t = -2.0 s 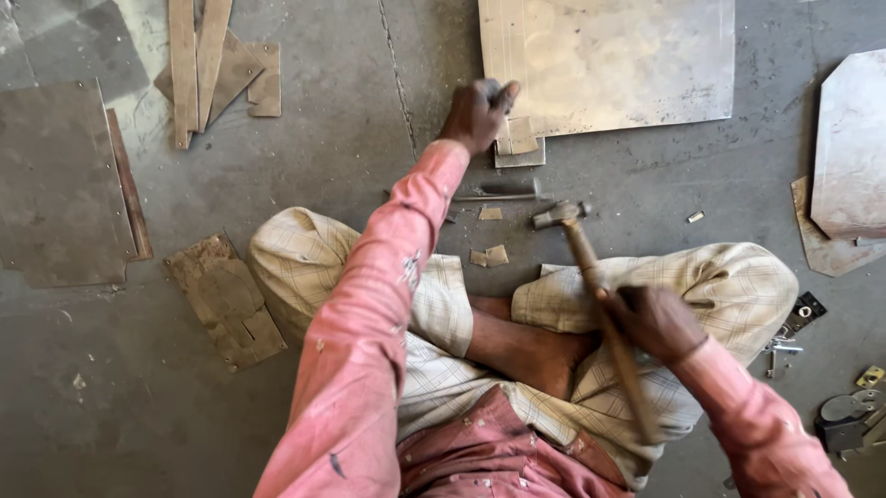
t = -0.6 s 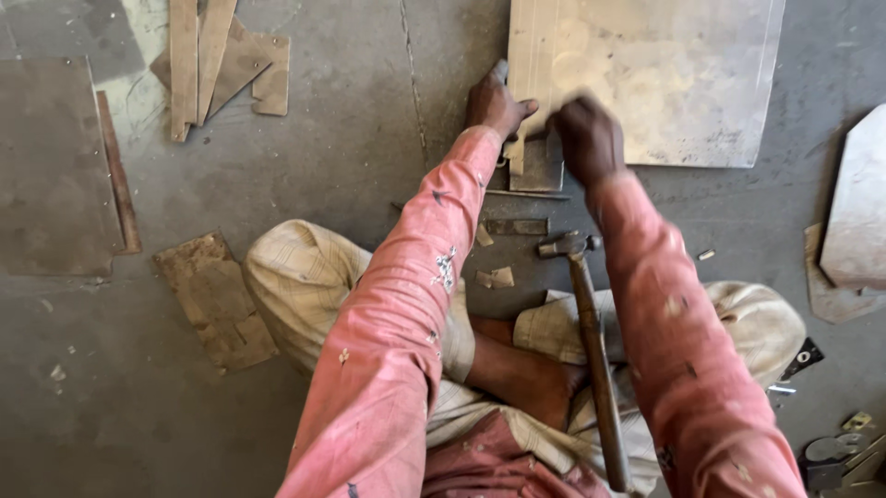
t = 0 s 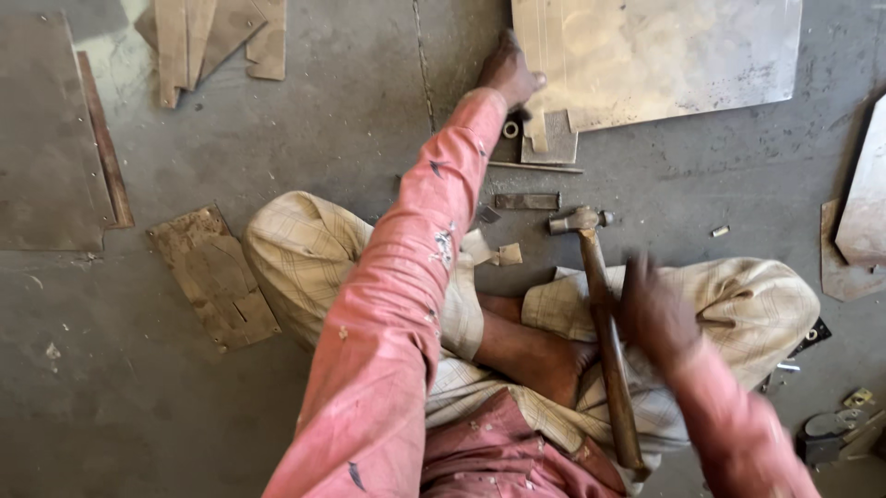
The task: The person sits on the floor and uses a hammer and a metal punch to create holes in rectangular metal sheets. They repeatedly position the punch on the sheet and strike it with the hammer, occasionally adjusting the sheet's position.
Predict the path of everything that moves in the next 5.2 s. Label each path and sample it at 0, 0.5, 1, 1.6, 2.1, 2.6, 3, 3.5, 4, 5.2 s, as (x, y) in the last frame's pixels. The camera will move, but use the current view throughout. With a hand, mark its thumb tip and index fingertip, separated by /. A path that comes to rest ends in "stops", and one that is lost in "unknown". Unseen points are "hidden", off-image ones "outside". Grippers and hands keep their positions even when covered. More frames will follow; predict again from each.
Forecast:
ball-peen hammer with wooden handle: (605, 325) (644, 191) (613, 179) (620, 156) (636, 149) (655, 165) (689, 308) (693, 299) (687, 306) (672, 292)
notched rectangular metal sheet: (653, 53) (645, 53) (642, 51) (647, 49) (639, 50) (638, 37) (589, 73) (586, 80) (579, 66) (579, 66)
short flat steel chisel: (526, 202) (526, 202) (526, 202) (526, 202) (526, 202) (526, 202) (526, 202) (526, 202) (553, 170) (560, 100)
left hand: (540, 78)/(504, 35) (541, 89)/(514, 65) (540, 85)/(513, 60) (538, 83)/(515, 57) (533, 83)/(511, 56) (527, 81)/(499, 60) (492, 98)/(481, 110) (511, 144)/(501, 150) (543, 167)/(537, 154) (564, 108)/(566, 76)
right hand: (605, 287)/(628, 257) (657, 243)/(676, 187) (632, 211)/(624, 171) (630, 188)/(630, 143) (646, 186)/(649, 141) (659, 195)/(661, 147) (694, 287)/(677, 284) (695, 278)/(676, 277) (689, 285)/(668, 281) (648, 321)/(648, 310)

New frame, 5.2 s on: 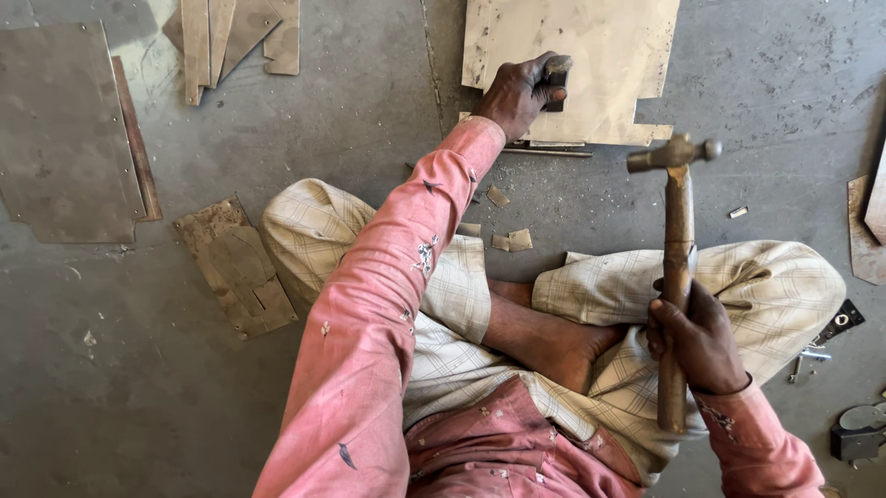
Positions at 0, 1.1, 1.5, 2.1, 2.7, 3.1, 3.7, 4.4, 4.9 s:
ball-peen hammer with wooden handle: (677, 270) (797, 267) (867, 265) outside (873, 255) (710, 165) (677, 222) outside (625, 140)
short flat steel chisel: (555, 80) (560, 91) (551, 92) (555, 91) (555, 88) (520, 71) (530, 85) (531, 88) (543, 84)
left hand: (565, 93)/(566, 62) (566, 106)/(566, 86) (554, 101)/(565, 84) (554, 98)/(564, 81) (558, 101)/(560, 82) (535, 72)/(524, 75) (543, 90)/(531, 75) (548, 99)/(534, 79) (554, 101)/(543, 73)
right hand: (656, 302)/(656, 291) (713, 249)/(734, 231) (792, 263)/(811, 253) (793, 255)/(805, 254) (780, 262)/(778, 256) (678, 245)/(709, 237) (655, 281)/(668, 271) (744, 281)/(776, 266) (649, 220)/(663, 216)

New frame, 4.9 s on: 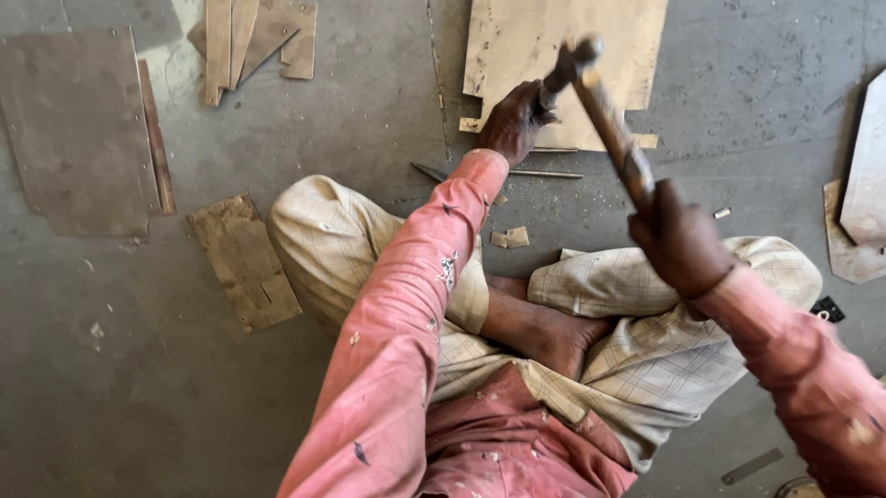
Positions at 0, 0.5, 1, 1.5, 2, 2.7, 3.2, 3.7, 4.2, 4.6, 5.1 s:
ball-peen hammer with wooden handle: (623, 152) (635, 191) (677, 175) (697, 192) (880, 266) (632, 171) (663, 130) (698, 59) (690, 14) (658, 70) (842, 192)
notched rectangular metal sheet: (562, 58) (562, 58) (562, 58) (562, 58) (562, 58) (562, 58) (562, 58) (570, 7) outside outside outside
short flat steel chisel: (547, 100) (545, 119) (534, 88) (543, 90) (556, 99) (559, 92) (508, 76) (455, 81) (450, 56) outside (543, 32)
left hand: (556, 117)/(546, 91) (558, 119)/(549, 92) (549, 101)/(543, 88) (562, 106)/(551, 86) (566, 116)/(555, 94) (560, 103)/(563, 92) (521, 81)/(527, 86) (482, 72)/(474, 87) (483, 52)/(480, 71) (513, 9)/outside (549, 48)/(556, 22)
right hand: (646, 227)/(659, 224) (653, 240)/(670, 222) (662, 247)/(690, 241) (672, 258)/(696, 260) (700, 243)/(713, 247) (645, 227)/(662, 219) (632, 203)/(654, 199) (637, 98)/(658, 90) (631, 61)/(648, 55) (621, 119)/(637, 118) (737, 169)/(722, 169)

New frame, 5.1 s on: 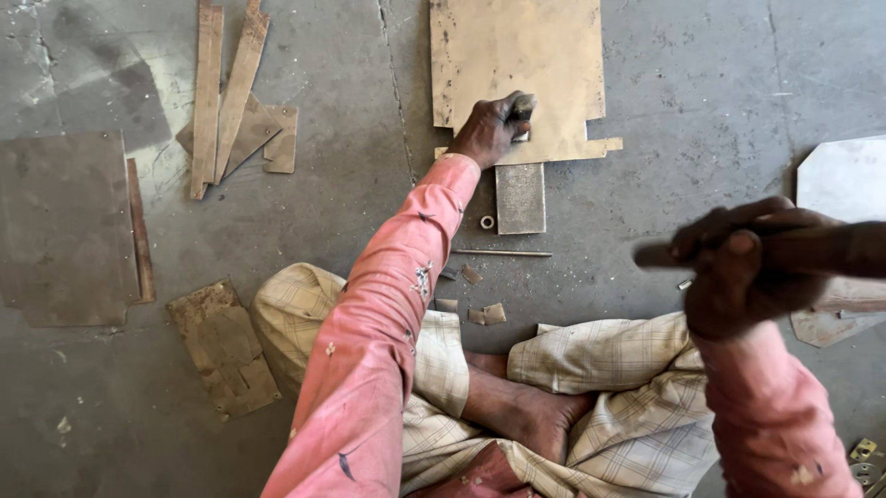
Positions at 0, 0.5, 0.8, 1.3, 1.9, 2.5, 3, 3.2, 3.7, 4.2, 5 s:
ball-peen hammer with wooden handle: (817, 249) (689, 187) (625, 327) (635, 324) (685, 317) (676, 312) (652, 235) (618, 197) (632, 186) (598, 196) (624, 192)
notched rectangular metal sheet: (516, 66) (516, 66) (528, 64) (591, 78) (612, 147) stops
short flat steel chisel: (522, 111) (484, 97) (475, 111) (464, 129) (452, 148) (492, 154) (503, 162) (502, 168) (501, 163) (504, 177) (510, 184)
left hand: (529, 123)/(532, 102) (517, 105)/(506, 104) (559, 139)/(552, 131) outside (456, 122)/(436, 118) (481, 144)/(467, 144) (498, 150)/(489, 153) (497, 159)/(488, 160) (497, 161)/(490, 164) (494, 163)/(485, 170) (500, 175)/(492, 182)
right hand: (714, 230)/(701, 231) (648, 256)/(656, 246) (609, 343)/(610, 350) (623, 334)/(619, 340) (648, 338)/(646, 344) (643, 335)/(643, 340) (640, 288)/(649, 281) (634, 243)/(651, 223) (618, 226)/(635, 210) (615, 229)/(632, 215) (630, 226)/(649, 206)

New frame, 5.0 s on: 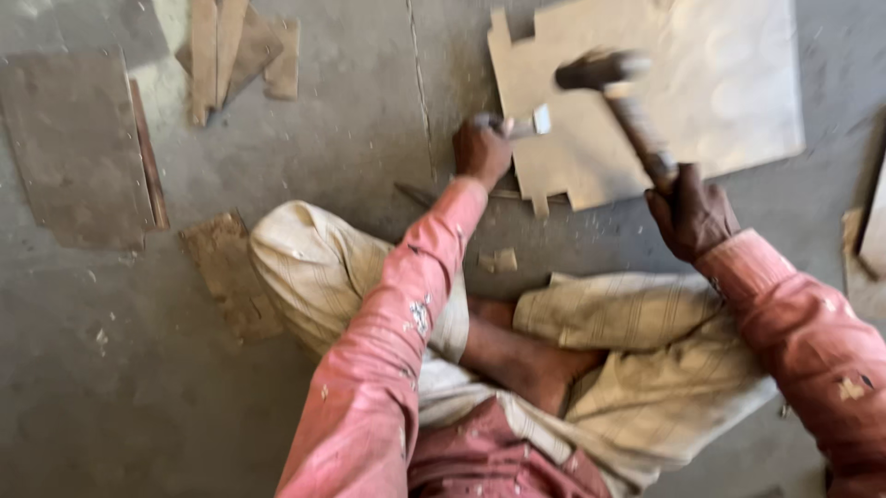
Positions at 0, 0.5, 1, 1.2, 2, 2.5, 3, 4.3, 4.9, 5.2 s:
ball-peen hammer with wooden handle: (644, 145) (622, 147) (636, 149) (632, 147) (576, 131) (639, 157) (594, 151) (558, 371) stops
notched rectangular metal sheet: (651, 90) (651, 90) (640, 82) (643, 86) (638, 90) (623, 104) (620, 96) (614, 10) (370, 23) (398, 16)
short flat steel chisel: (515, 127) (505, 123) (468, 181) stops
rectangular steel block: (530, 147) (530, 147) (530, 147) (530, 147) (530, 147) (530, 147) (530, 147) (530, 147) (593, 135) (685, 175)
left hand: (507, 115)/(498, 121) (502, 109)/(493, 116) (511, 149)/(481, 29) (525, 154)/(498, 26) (530, 156)/(502, 26) (506, 151)/(500, 22) (502, 147)/(495, 16) (521, 76)/(536, 57) (428, 93)/(430, 86) (460, 92)/(466, 91)
right hand: (644, 185)/(669, 163) (638, 185)/(660, 171) (655, 185)/(678, 173) (647, 190)/(671, 176) (599, 171)/(620, 166) (653, 209)/(679, 193) (620, 189)/(644, 178) (568, 258)/(587, 260) (580, 144)/(635, 112) (533, 194)/(532, 182)

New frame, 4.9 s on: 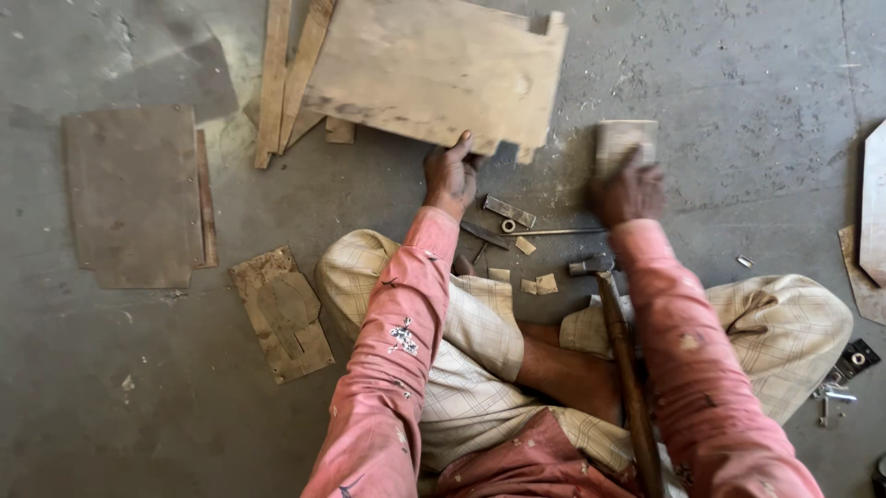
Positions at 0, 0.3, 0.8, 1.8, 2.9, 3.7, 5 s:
ball-peen hammer with wooden handle: (627, 367) (627, 367) (627, 367) (627, 367) (635, 331) (834, 235) (597, 331)
notched rectangular metal sheet: (436, 72) (454, 69) (465, 58) (474, 62) stops
rectangular steel block: (626, 155) (717, 179) stops
small round metal nut: (508, 225) (508, 225) (555, 161) (556, 148) stops
thin pointed metal punch: (550, 232) (550, 232) (550, 232) (576, 216) (565, 119) (569, 115) (462, 142)
left hand: (467, 136)/(468, 132) (492, 137)/(496, 137) (480, 136)/(489, 140) (553, 203)/(556, 189) (576, 122)/(578, 123) (569, 134)/(580, 115) (471, 161)/(454, 173)
right hand: (602, 174)/(646, 146) (564, 220)/(562, 209) (548, 165)/(564, 167) (608, 213)/(610, 209) (623, 338)/(617, 328) (736, 243)/(755, 232) (600, 243)/(611, 260)

